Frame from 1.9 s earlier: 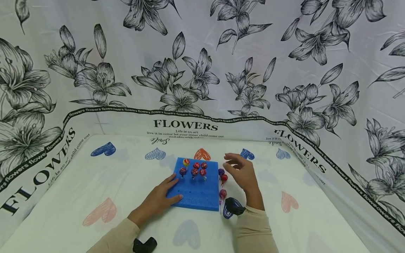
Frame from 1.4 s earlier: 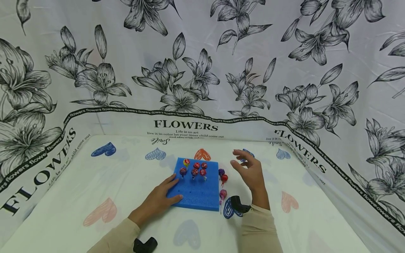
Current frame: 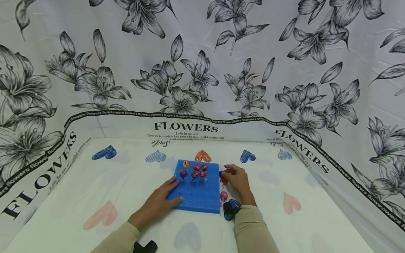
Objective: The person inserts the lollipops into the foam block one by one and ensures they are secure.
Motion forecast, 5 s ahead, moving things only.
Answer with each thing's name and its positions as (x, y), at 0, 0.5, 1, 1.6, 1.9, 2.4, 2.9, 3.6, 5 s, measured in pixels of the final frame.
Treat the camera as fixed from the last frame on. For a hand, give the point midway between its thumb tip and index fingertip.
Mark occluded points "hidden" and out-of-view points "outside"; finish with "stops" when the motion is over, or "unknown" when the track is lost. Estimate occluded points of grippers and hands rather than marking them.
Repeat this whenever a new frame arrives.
purple and red wrapped lollipop: (221, 174) (222, 174) (233, 162) (249, 148) (260, 144) (274, 147) (266, 151) (219, 157) (180, 181)
right hand: (219, 170) (219, 168) (229, 158) (244, 148) (257, 144) (270, 149) (263, 153) (215, 157) (172, 183)

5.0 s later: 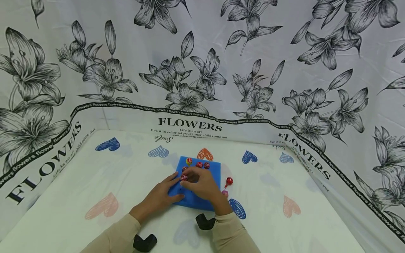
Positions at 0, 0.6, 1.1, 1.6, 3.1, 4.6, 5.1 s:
right hand: (177, 180) (176, 181) (177, 181) (176, 180) (195, 169) (229, 172) (225, 178)

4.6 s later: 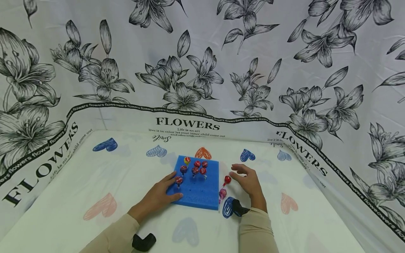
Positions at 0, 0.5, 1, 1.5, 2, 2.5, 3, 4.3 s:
red wrapped lollipop: (228, 179) (228, 179) (236, 172) (247, 163) (257, 155) (264, 151) (255, 151) (204, 160)
right hand: (227, 170) (223, 177) (232, 170) (243, 161) (253, 153) (262, 150) (252, 152) (199, 161)

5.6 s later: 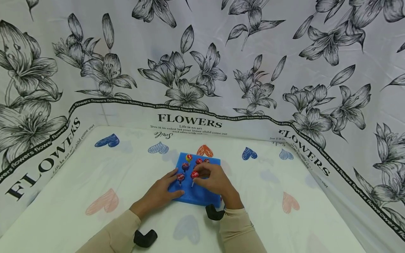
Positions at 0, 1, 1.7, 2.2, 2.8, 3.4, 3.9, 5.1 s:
right hand: (188, 177) (189, 177) (191, 176) (187, 180) (186, 184) (198, 174) (222, 169) (222, 185)

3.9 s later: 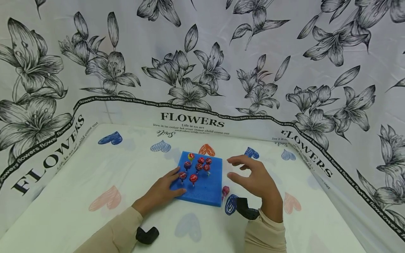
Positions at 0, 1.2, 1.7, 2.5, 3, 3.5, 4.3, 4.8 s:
pink wrapped lollipop: (226, 190) (226, 190) (228, 187) (247, 167) (266, 156) (271, 154) (246, 152) (226, 159)
right hand: (224, 169) (224, 184) (223, 185) (242, 167) (262, 155) (267, 155) (241, 154) (221, 159)

